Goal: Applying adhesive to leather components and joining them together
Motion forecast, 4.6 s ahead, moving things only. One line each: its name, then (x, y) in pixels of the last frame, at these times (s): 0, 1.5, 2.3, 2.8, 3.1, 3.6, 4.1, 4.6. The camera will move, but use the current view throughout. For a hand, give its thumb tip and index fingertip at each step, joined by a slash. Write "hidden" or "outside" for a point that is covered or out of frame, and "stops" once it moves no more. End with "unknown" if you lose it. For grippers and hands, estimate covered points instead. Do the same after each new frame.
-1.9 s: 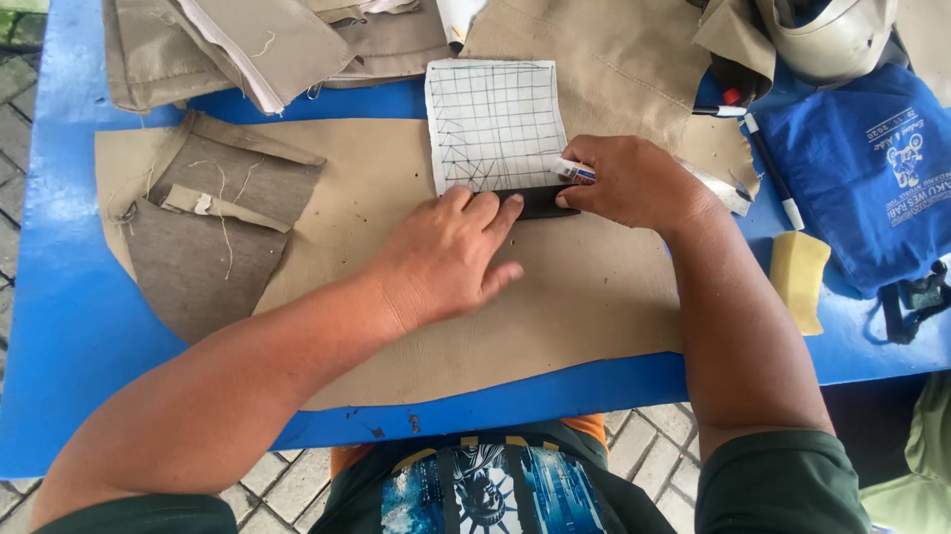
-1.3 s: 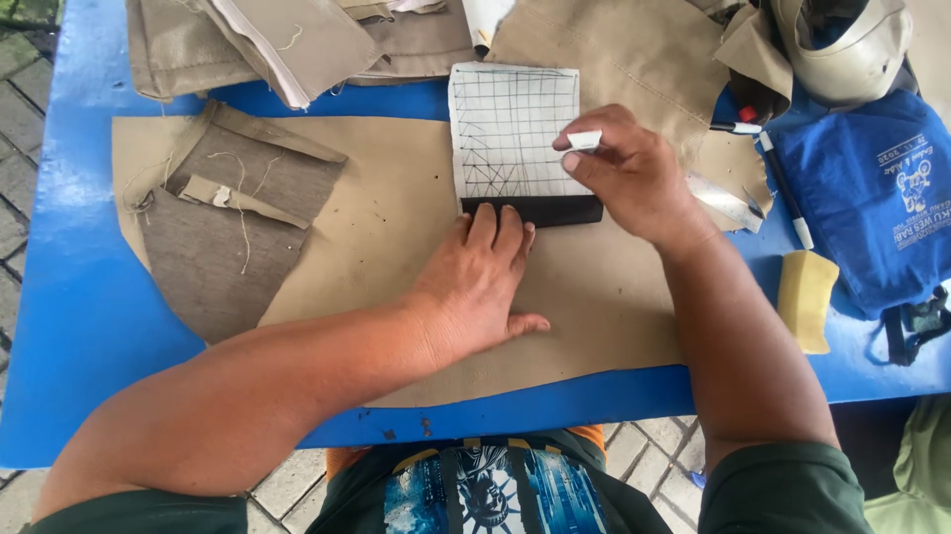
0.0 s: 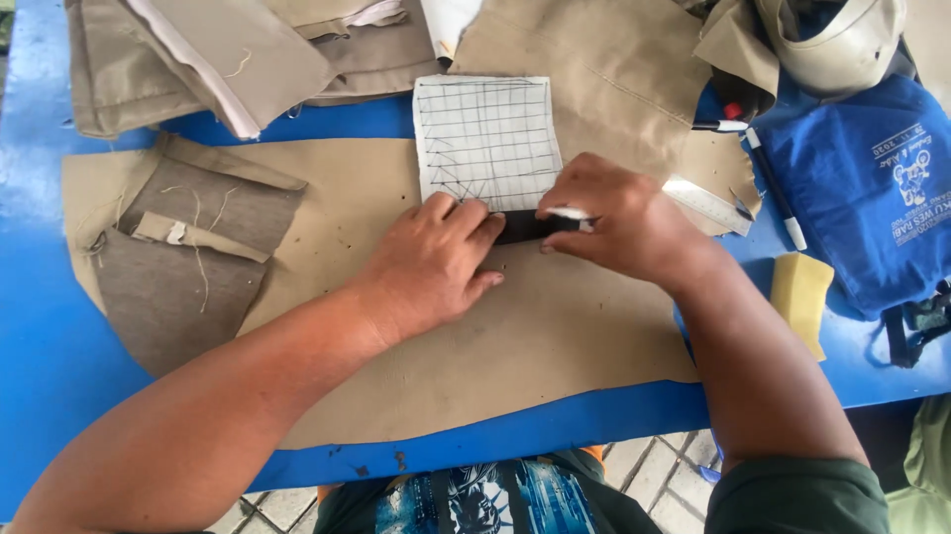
black leather piece with white gridded back: (489, 157) (506, 194) (499, 165) (509, 197) (508, 197) (516, 223) (515, 222) (462, 229)
small white glue tube: (571, 217) (583, 206) (475, 195) (592, 193) (595, 194) (575, 225) (581, 176) (459, 188)
left hand: (500, 279)/(493, 223) (524, 334)/(512, 250) (525, 349)/(510, 262) (517, 333)/(506, 254) (495, 276)/(497, 241) (478, 226)/(480, 222) (524, 346)/(502, 252) (520, 354)/(505, 251)
right hand: (542, 235)/(536, 208) (545, 217)/(542, 216) (452, 220)/(453, 197) (573, 218)/(572, 203) (574, 217)/(568, 202) (552, 249)/(549, 223) (556, 187)/(543, 162) (434, 206)/(434, 178)

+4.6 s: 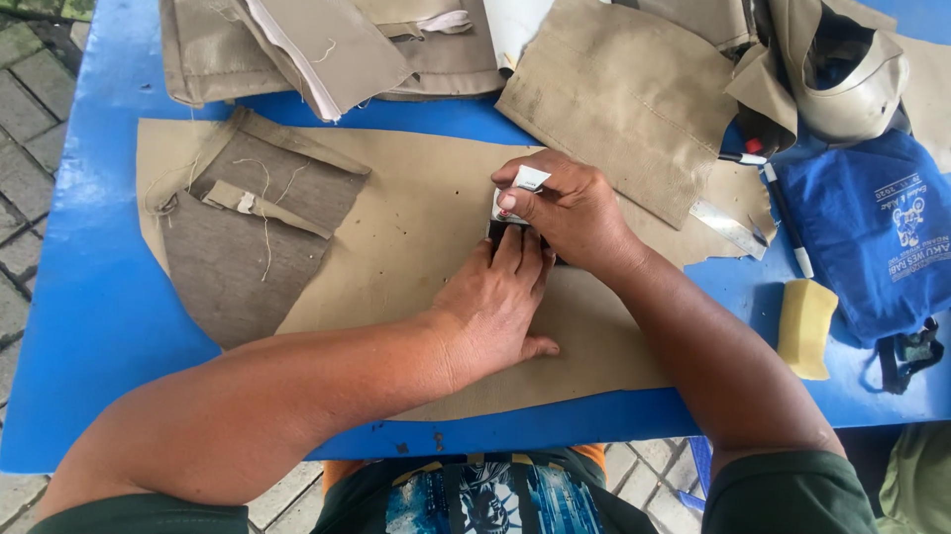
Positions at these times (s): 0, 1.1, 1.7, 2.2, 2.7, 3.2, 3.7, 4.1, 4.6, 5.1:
black leather piece with white gridded back: (508, 227) (564, 210) (576, 200) (560, 213) (560, 195) (544, 205) (545, 232) (545, 225) (535, 253) (569, 185)
small white glue tube: (522, 185) (614, 209) (617, 206) (594, 215) (655, 209) (593, 236) (591, 291) (555, 320) (625, 198) (658, 186)
left hand: (553, 349)/(546, 251) (532, 205)/(538, 169) (542, 192)/(535, 189) (553, 280)/(547, 214) (518, 195)/(513, 133) (508, 197)/(517, 121) (504, 193)/(499, 136) (506, 180)/(487, 145) (499, 197)/(502, 142) (543, 219)/(562, 152)
right hand: (497, 200)/(498, 174) (582, 215)/(591, 197) (598, 208)/(603, 197) (568, 230)/(585, 215) (615, 215)/(628, 203) (591, 235)/(591, 217) (562, 315)/(560, 287) (555, 300)/(559, 291) (602, 205)/(623, 159) (622, 174)/(640, 153)

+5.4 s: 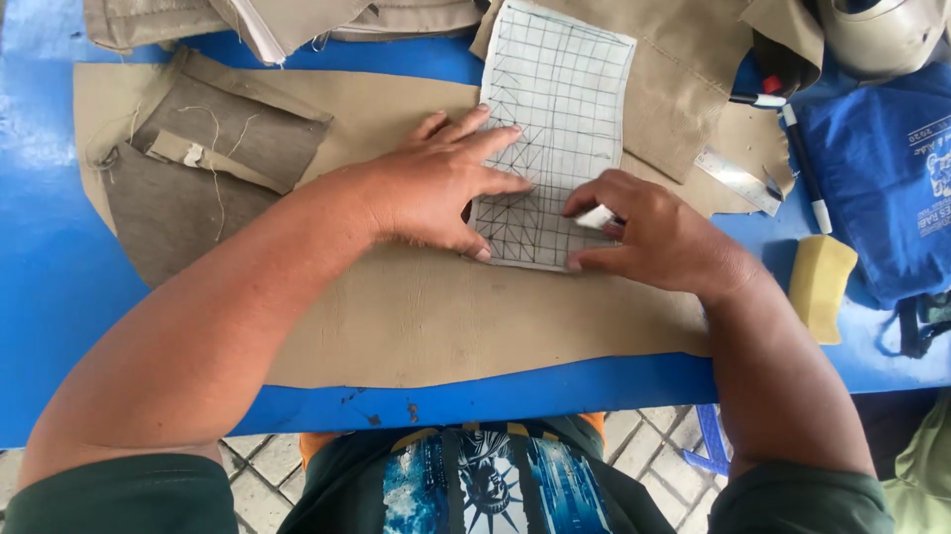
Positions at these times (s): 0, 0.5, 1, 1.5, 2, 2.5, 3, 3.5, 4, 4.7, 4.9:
black leather piece with white gridded back: (556, 138) (551, 137) (551, 139) (554, 144) (559, 140) (556, 132) (552, 127) (559, 140) (565, 149) stops
small white glue tube: (597, 218) (530, 243) (545, 247) (639, 238) (591, 249) (603, 200) (581, 219) (593, 254) (562, 194) (579, 195) (642, 206)
left hand: (485, 262)/(527, 186) (460, 247)/(521, 191) (461, 247)/(521, 192) (465, 247)/(524, 188) (475, 244)/(525, 190) (512, 205)/(481, 192) (494, 203)/(471, 190) (543, 294)/(525, 246) (546, 351)/(529, 262) (544, 350)/(537, 253) (549, 344)/(552, 246)
right hand: (570, 261)/(566, 219) (510, 265)/(507, 232) (517, 270)/(511, 247) (615, 263)/(606, 252) (576, 279)/(569, 249) (577, 212)/(583, 190) (575, 214)/(571, 205) (593, 260)/(582, 241) (548, 202)/(543, 172) (560, 208)/(556, 185) (631, 219)/(622, 203)

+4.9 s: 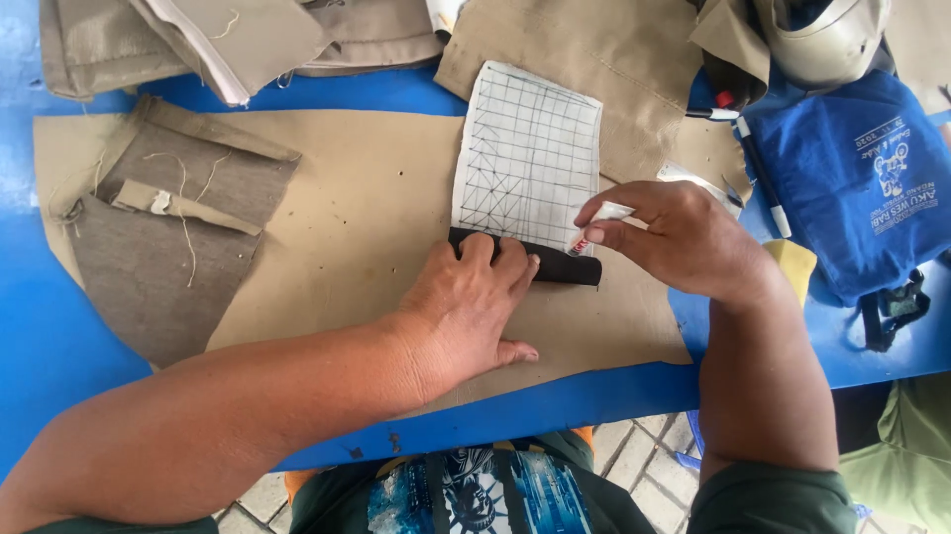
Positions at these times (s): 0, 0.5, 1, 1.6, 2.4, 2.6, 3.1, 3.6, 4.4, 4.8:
small white glue tube: (600, 221) (593, 259) (603, 230) (595, 203) (497, 212) (529, 197) (618, 199) (587, 233) (557, 213) (546, 183)
left hand: (525, 357)/(521, 261) (485, 299)/(486, 262) (472, 227)/(473, 219) (538, 353)/(522, 264) (536, 360)/(517, 274) (532, 358)/(514, 274) (526, 324)/(525, 250) (490, 241)/(491, 222) (518, 292)/(508, 251) (505, 251)/(509, 247)
right hand: (591, 234)/(582, 218) (568, 293)/(563, 250) (582, 243)/(591, 229) (589, 231)/(576, 194) (478, 226)/(478, 198) (511, 215)/(510, 195) (609, 217)/(599, 209) (575, 253)/(561, 228) (536, 222)/(528, 197) (519, 206)/(533, 177)

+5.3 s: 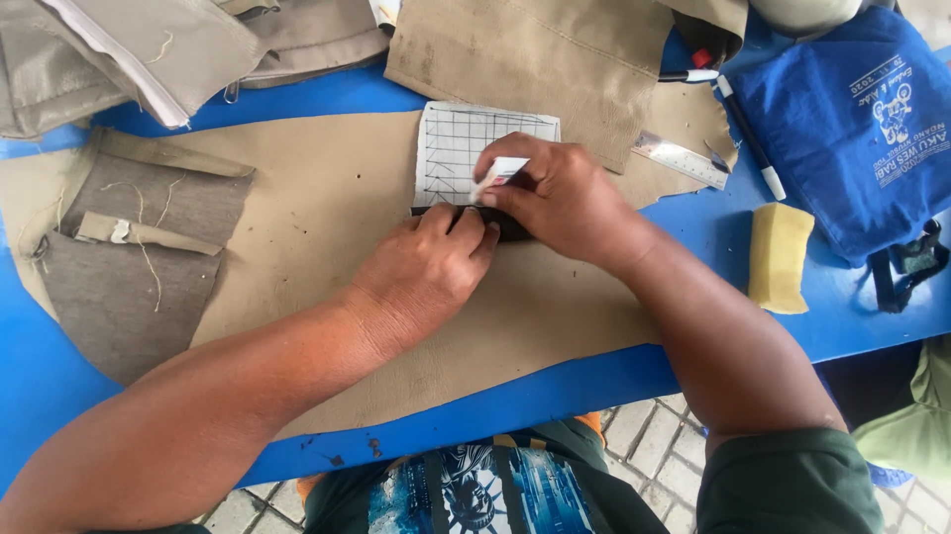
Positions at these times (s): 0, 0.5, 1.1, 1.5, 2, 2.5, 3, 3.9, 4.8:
black leather piece with white gridded back: (475, 166) (489, 174) (486, 190) (482, 186) (441, 192) (441, 198) (393, 216) (442, 195) (461, 186)
small white glue tube: (499, 175) (579, 166) (532, 187) (526, 183) (515, 187) (525, 148) (395, 186) (505, 195) (511, 163)
left hand: (470, 242)/(477, 239) (472, 238)/(471, 246) (454, 194)/(446, 198) (469, 221)/(461, 229) (441, 236)/(442, 231) (454, 302)/(442, 237) (456, 309)/(447, 239) (437, 235)/(435, 235) (443, 199)/(422, 179)
right hand: (487, 203)/(485, 175) (561, 186)/(558, 167) (529, 199)/(525, 188) (518, 195)/(513, 175) (504, 195)/(500, 181) (499, 168)/(511, 140) (380, 200)/(380, 174) (481, 230)/(467, 192) (481, 190)/(484, 162)

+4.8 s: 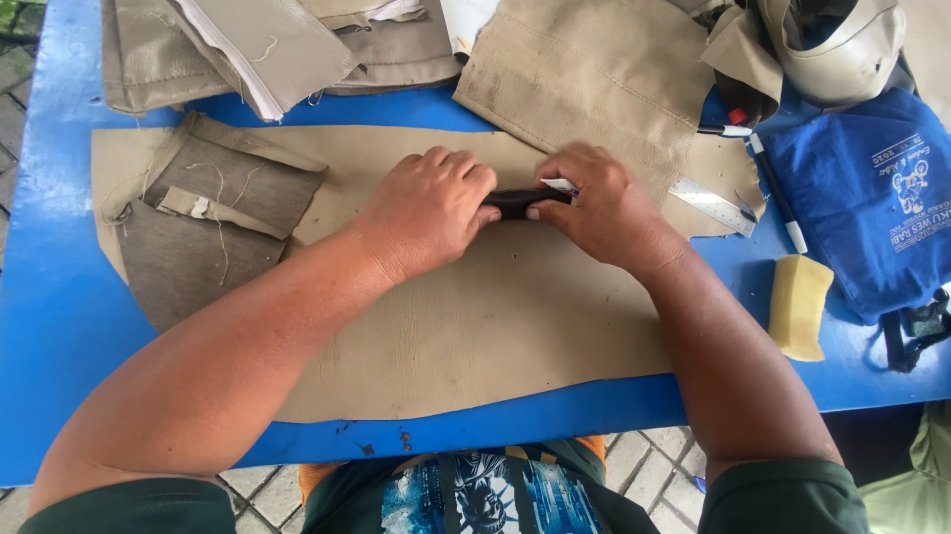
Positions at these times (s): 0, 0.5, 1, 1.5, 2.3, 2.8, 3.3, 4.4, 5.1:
black leather piece with white gridded back: (510, 202) (494, 209) (475, 208) (487, 203) (482, 197) (483, 222) (482, 219) (464, 167) (464, 169)
small white glue tube: (559, 185) (577, 172) hidden hidden (542, 226) (546, 184) (555, 161) (489, 256) (478, 266)
left hand: (491, 212)/(474, 191) (455, 182)/(457, 167) (421, 124)/(438, 116) (457, 141)/(457, 105) (467, 257)/(468, 260) (465, 303)/(466, 313) (471, 304)/(463, 314) (426, 279)/(445, 239) (426, 296)/(447, 239)
right hand: (527, 207)/(534, 182) (536, 187)/(547, 157) (525, 274)/(516, 180) (520, 322)/(518, 274) (515, 248)/(524, 200) (518, 194)/(535, 145) (537, 176)/(544, 130) (460, 279)/(458, 249) (450, 287)/(444, 271)

